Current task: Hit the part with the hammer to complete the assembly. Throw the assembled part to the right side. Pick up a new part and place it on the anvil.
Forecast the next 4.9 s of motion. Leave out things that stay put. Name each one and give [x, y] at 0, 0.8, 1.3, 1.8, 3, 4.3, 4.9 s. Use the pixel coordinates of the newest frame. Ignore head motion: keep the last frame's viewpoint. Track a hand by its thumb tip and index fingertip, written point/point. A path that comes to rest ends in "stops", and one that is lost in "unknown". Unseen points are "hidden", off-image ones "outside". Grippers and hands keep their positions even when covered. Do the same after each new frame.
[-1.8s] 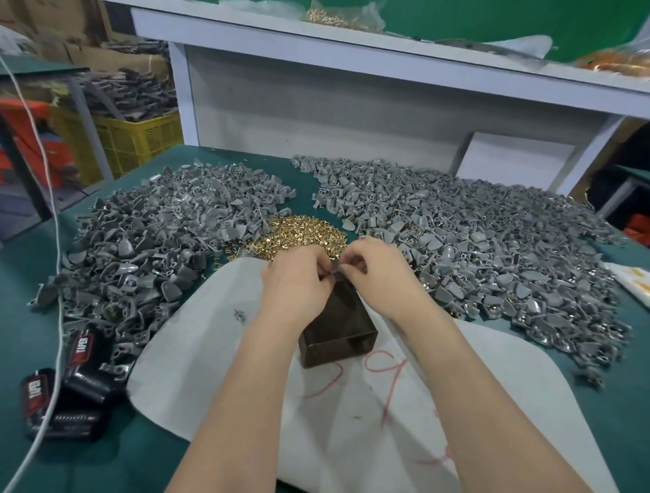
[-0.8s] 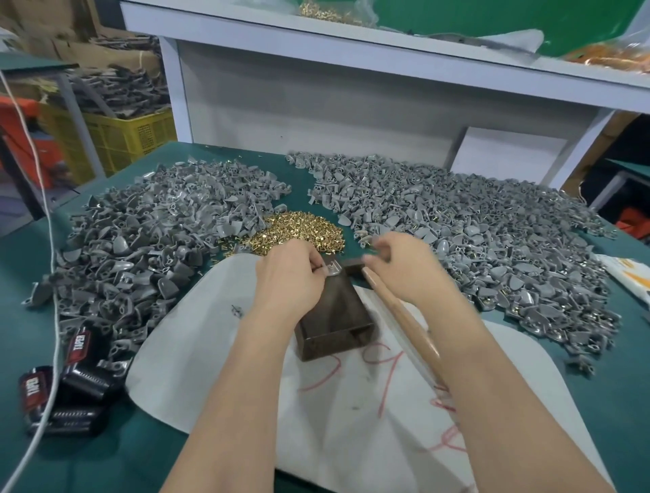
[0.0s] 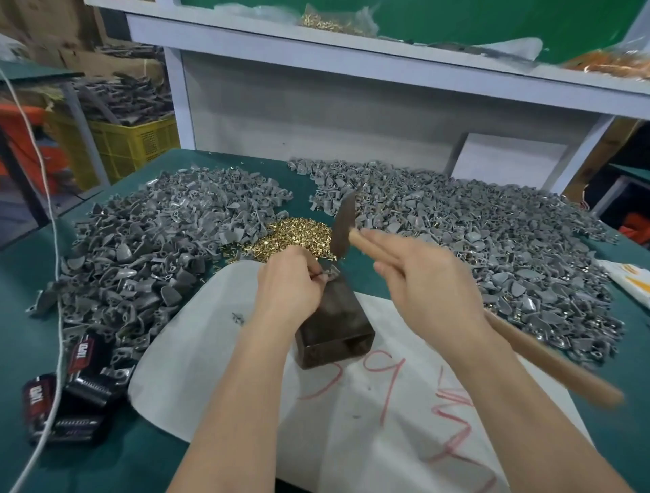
wooden-handled hammer: [378, 251] [376, 270] [392, 304] [392, 304] hidden hidden hidden
small gray plastic part: [331, 272] [332, 272] [341, 239] hidden hidden hidden hidden
small gray plastic part: hidden hidden hidden hidden [312, 231] [330, 272] [328, 270]
left hand: [321, 271]/[322, 273] [322, 270]/[325, 273] [326, 246]/[325, 236] [222, 239]/[211, 226] [308, 227]/[305, 228] [326, 269]/[329, 270] [323, 268]/[327, 274]
right hand: [380, 255]/[363, 216] [376, 273]/[369, 263] [344, 232]/[338, 234] [255, 251]/[246, 255] [307, 236]/[312, 242] [337, 266]/[336, 271] [333, 263]/[332, 265]

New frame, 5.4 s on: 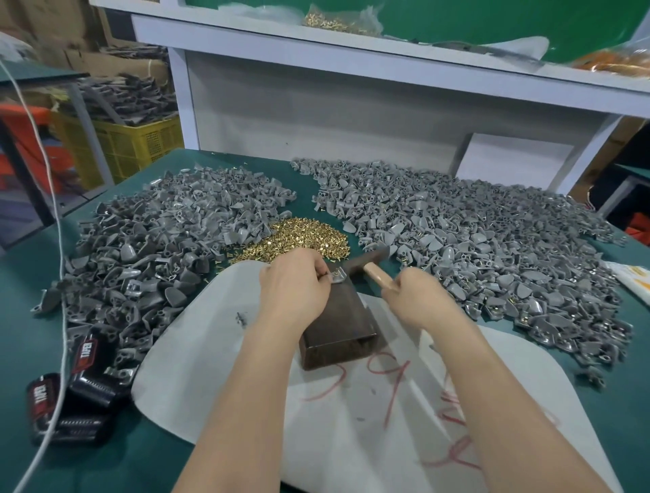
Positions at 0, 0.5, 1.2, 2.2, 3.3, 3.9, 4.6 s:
wooden-handled hammer: [379, 275] [373, 259] [376, 257] [388, 306] [388, 306] [388, 306] hidden
small gray plastic part: hidden hidden hidden hidden [332, 230] [274, 225] [291, 232]
left hand: [328, 271]/[331, 273] [324, 272]/[326, 274] [323, 271]/[325, 272] [267, 218]/[261, 201] [336, 234]/[341, 228] [274, 224]/[270, 223] [278, 232]/[285, 224]
right hand: [385, 291]/[392, 298] [385, 267]/[368, 235] [390, 265]/[374, 233] [367, 205]/[397, 172] [346, 221]/[330, 231] [300, 255]/[302, 248] [308, 226]/[311, 225]

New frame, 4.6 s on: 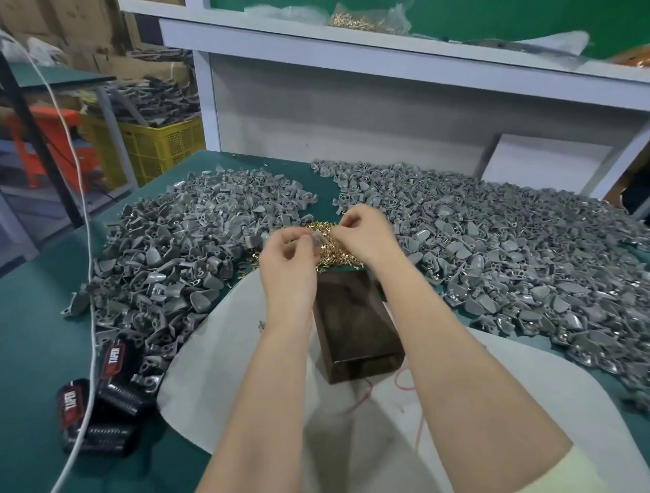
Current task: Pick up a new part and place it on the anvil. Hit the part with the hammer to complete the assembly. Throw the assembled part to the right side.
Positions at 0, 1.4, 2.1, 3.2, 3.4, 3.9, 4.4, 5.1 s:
wooden-handled hammer: hidden hidden hidden [428, 240] [431, 225] [411, 258] [412, 262] [405, 310]
small gray plastic part: [317, 239] [358, 279] [355, 276] [360, 279] [361, 279] [358, 279] [358, 280] hidden
left hand: [304, 238]/[312, 231] [354, 275]/[355, 278] [353, 276]/[352, 284] [351, 275]/[351, 280] [350, 276]/[349, 284] [348, 277]/[348, 284] [346, 274]/[348, 280] [301, 229]/[301, 211]
right hand: [332, 231]/[336, 231] [365, 274]/[362, 276] [364, 271]/[361, 274] [421, 248]/[427, 244] [417, 240]/[414, 206] [409, 256]/[400, 222] [402, 264]/[413, 285] [382, 211]/[412, 176]

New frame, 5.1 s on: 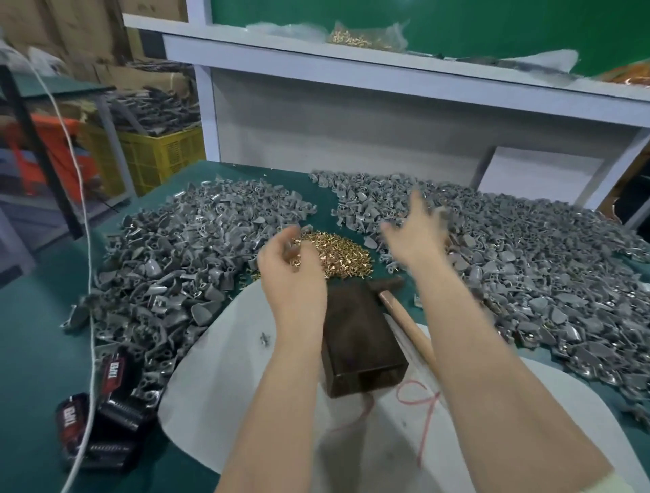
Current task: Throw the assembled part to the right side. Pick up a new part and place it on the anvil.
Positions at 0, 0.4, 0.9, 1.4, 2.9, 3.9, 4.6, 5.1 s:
small gray plastic part: hidden hidden [330, 231] [330, 236] [295, 237] [360, 290] stops
left hand: [302, 241]/[302, 223] [240, 265]/[226, 252] [321, 236]/[330, 225] [323, 237]/[333, 232] [291, 243]/[288, 237] [359, 285]/[358, 287] [355, 287]/[356, 291] [349, 289]/[352, 289]
right hand: [381, 222]/[410, 188] [259, 260]/[256, 258] [328, 241]/[333, 231] [359, 236]/[355, 231] [306, 262]/[311, 261] [366, 284]/[363, 286] [367, 283]/[364, 290] [368, 282]/[363, 275]

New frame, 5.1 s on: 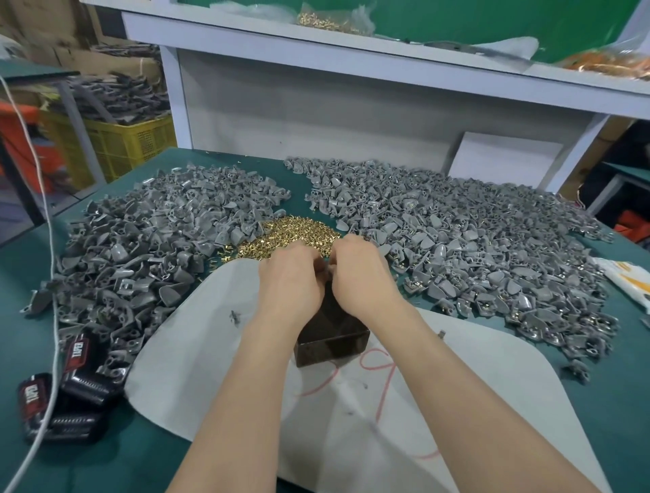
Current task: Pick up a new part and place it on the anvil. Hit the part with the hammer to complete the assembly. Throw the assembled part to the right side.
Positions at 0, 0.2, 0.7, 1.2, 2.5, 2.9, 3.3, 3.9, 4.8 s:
wooden-handled hammer: hidden hidden hidden [374, 261] [363, 261] [371, 278] [387, 303] stops
small gray plastic part: [326, 264] [326, 264] [327, 266] [333, 270] [326, 274] [331, 269] [339, 224] hidden hidden
left hand: [317, 267]/[320, 268] [322, 265]/[322, 271] [322, 265]/[322, 271] [325, 266]/[326, 271] [321, 266]/[322, 270] [318, 261]/[322, 264] [317, 238]/[316, 228] [214, 247]/[205, 233] [205, 245]/[192, 232]
right hand: [336, 261]/[332, 254] [336, 261]/[334, 261] [333, 263]/[329, 268] [374, 276]/[384, 281] [369, 280]/[350, 240] [376, 284]/[374, 292] [342, 220]/[343, 226] [230, 230]/[231, 223] [238, 241]/[231, 241]

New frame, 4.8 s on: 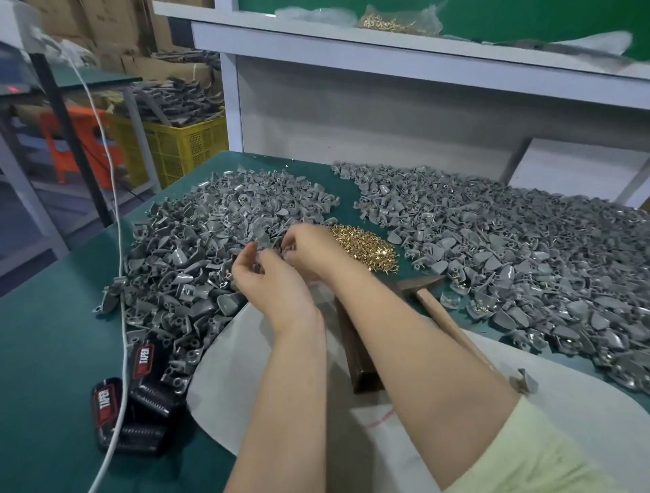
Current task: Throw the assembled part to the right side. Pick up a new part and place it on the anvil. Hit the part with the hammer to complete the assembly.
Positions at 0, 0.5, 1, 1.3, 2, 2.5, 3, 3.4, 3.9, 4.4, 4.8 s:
wooden-handled hammer: [447, 323] [447, 323] [447, 323] [447, 323] [447, 323] hidden hidden hidden [432, 303] [448, 263] [457, 251]
small gray plastic part: hidden [344, 235] [317, 227] [318, 228] [390, 290] [386, 285] [386, 286] [384, 284] [392, 290] stops
left hand: [265, 255]/[252, 241] [336, 234]/[333, 233] [316, 234]/[312, 231] [316, 235]/[315, 231] [379, 280]/[384, 282] [382, 282]/[382, 280] [379, 281]/[383, 283] [379, 282]/[379, 285] stops
right hand: [292, 251]/[285, 249] [350, 226]/[352, 225] [339, 272]/[347, 269] [337, 267]/[344, 266] [420, 268]/[405, 257] [393, 278]/[387, 279] [396, 278]/[391, 271] [395, 279]/[392, 281] [441, 316]/[452, 325] [451, 276]/[449, 268] [465, 269]/[454, 219]

